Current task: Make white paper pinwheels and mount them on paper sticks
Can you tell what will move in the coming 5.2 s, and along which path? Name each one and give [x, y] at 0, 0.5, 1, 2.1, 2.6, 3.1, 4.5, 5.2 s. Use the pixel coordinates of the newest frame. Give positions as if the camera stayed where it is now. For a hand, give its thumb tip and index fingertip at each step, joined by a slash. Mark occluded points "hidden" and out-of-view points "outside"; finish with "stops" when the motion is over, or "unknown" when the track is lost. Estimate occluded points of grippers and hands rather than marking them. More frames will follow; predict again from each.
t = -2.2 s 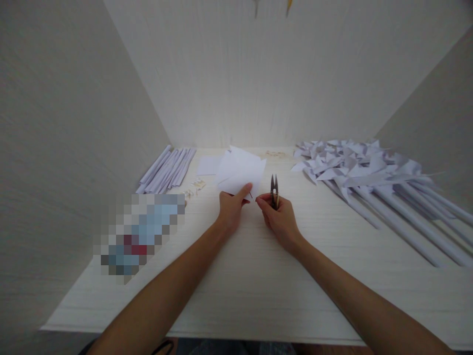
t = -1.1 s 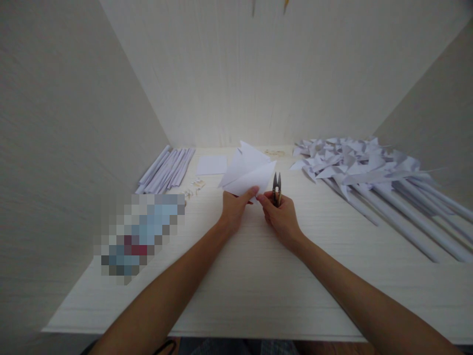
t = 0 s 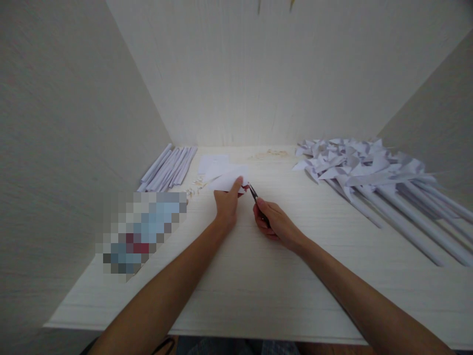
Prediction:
white paper square with diagonal cuts: [230, 178] [230, 175] [230, 175] [227, 174] [230, 176] [227, 178] [249, 177] [263, 209]
small thread snips: [258, 202] [256, 200] [256, 201] [257, 198] [272, 196] [276, 197] [295, 191] [230, 163]
left hand: [243, 177]/[240, 178] [247, 178]/[244, 180] [248, 179]/[243, 180] [244, 178]/[242, 180] [248, 183]/[247, 186] [245, 182]/[243, 186] [260, 192]/[255, 194] [241, 228]/[257, 228]
right hand: [254, 199]/[257, 216] [252, 199]/[258, 217] [253, 199]/[259, 218] [255, 199]/[258, 216] [255, 207]/[259, 210] [259, 209]/[265, 212] [295, 186]/[284, 193] [233, 167]/[229, 168]

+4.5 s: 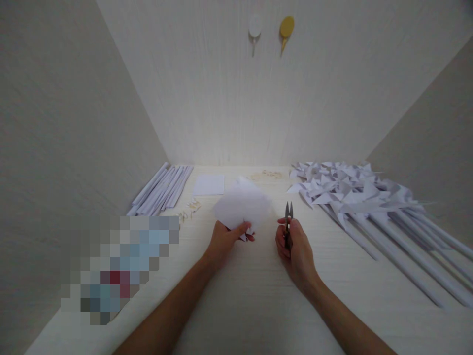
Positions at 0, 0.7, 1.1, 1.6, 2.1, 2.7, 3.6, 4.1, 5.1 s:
white paper square with diagonal cuts: [242, 205] [256, 247] [246, 236] [226, 197] [236, 198] [239, 201] [234, 202] [242, 204] [252, 210]
small thread snips: [288, 223] [225, 186] [207, 184] stops
left hand: [253, 223]/[249, 223] [232, 273]/[250, 266] [222, 259]/[242, 257] [232, 218]/[231, 218] [248, 216]/[243, 210] [250, 218]/[244, 213] [247, 215]/[241, 211] [253, 220]/[247, 211] [254, 223]/[249, 217]
right hand: [289, 218]/[278, 223] [227, 190]/[224, 190] [210, 185]/[209, 184] unknown

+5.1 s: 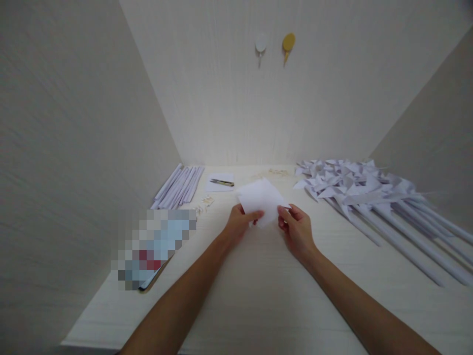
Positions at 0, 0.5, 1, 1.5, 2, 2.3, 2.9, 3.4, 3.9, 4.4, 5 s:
white paper square with diagonal cuts: [262, 200] [262, 202] [262, 199] [256, 198] [249, 196] [254, 197] [259, 197] [261, 196] [263, 193] [258, 193] [255, 193]
left hand: [265, 211]/[260, 208] [266, 213]/[262, 206] [267, 210]/[262, 204] [263, 206]/[258, 202] [255, 201]/[249, 195] [262, 206]/[256, 202] [266, 208]/[261, 205] [252, 200]/[249, 202] [268, 210]/[266, 207] [265, 209]/[262, 211] [263, 206]/[258, 203]
right hand: [277, 207]/[281, 214] [264, 223]/[270, 235] [262, 222]/[267, 230] [262, 226]/[260, 227] [262, 228]/[261, 228] [259, 223]/[266, 229] [259, 223]/[261, 226] [268, 215]/[271, 220] [282, 204]/[281, 214] [265, 213]/[264, 226] [261, 222]/[263, 224]

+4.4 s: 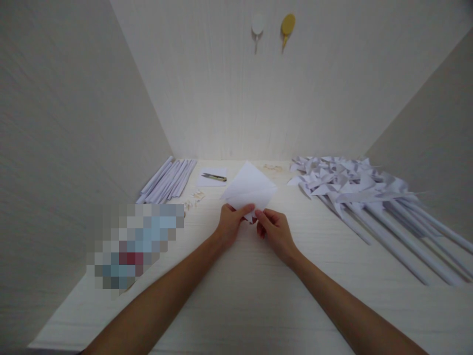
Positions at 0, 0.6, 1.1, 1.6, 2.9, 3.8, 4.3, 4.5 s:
left hand: [256, 205]/[252, 207] [253, 202]/[249, 199] [255, 204]/[251, 206] [257, 207]/[253, 209] [251, 202]/[249, 205] [254, 205]/[249, 198] [251, 203]/[245, 201] [251, 203]/[245, 201]
right hand: [255, 210]/[254, 223] [251, 219]/[253, 221] [254, 215]/[254, 226] [252, 218]/[257, 228] [256, 210]/[259, 216] [251, 215]/[257, 219] [249, 219]/[251, 220] [250, 220]/[250, 220]

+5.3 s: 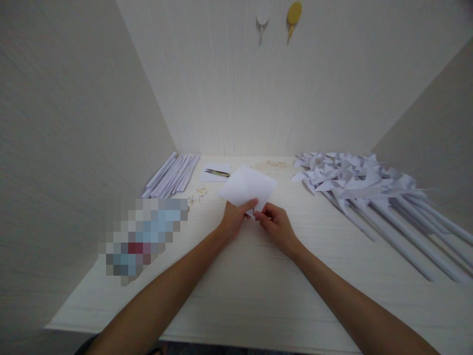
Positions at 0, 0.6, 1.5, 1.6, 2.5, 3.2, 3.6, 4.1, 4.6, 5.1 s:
white paper square with diagonal cuts: [248, 187] [249, 188] [252, 193] [255, 193] [259, 202] [254, 207] [248, 198] [250, 194] stops
left hand: [258, 200]/[252, 197] [257, 199]/[253, 195] [252, 195]/[249, 192] [256, 197]/[252, 195] [249, 204]/[256, 199] [257, 207]/[251, 199] [250, 197]/[244, 191] [256, 200]/[253, 196] stops
right hand: [255, 212]/[261, 220] [262, 209]/[257, 206] [261, 205]/[263, 206] [261, 204]/[263, 206] [266, 203]/[267, 205] [261, 207]/[264, 201] [254, 219]/[254, 209] [257, 207]/[256, 208] [260, 204]/[255, 207] [264, 202]/[258, 205]

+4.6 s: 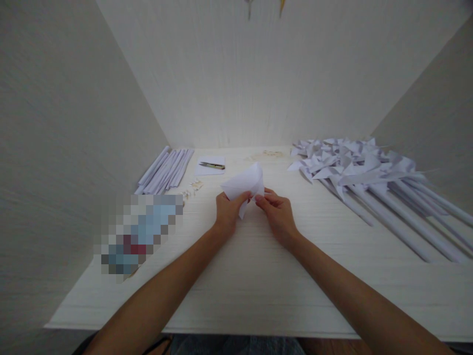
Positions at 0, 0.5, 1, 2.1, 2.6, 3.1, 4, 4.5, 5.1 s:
white paper square with diagonal cuts: [247, 185] [246, 186] [241, 184] [249, 188] [250, 188] [252, 187] [252, 188] [249, 201] [249, 208]
left hand: [251, 192]/[248, 191] [251, 192]/[247, 190] [246, 188]/[241, 187] [255, 194]/[250, 190] [255, 194]/[251, 190] [256, 196]/[251, 192] [256, 194]/[251, 187] [247, 198]/[251, 191] [252, 209]/[250, 204]
right hand: [255, 196]/[250, 199] [259, 193]/[254, 196] [255, 198]/[253, 201] [258, 195]/[257, 199] [259, 195]/[259, 200] [258, 196]/[260, 201] [260, 195]/[274, 184] [257, 200]/[268, 183] [255, 209]/[260, 182]

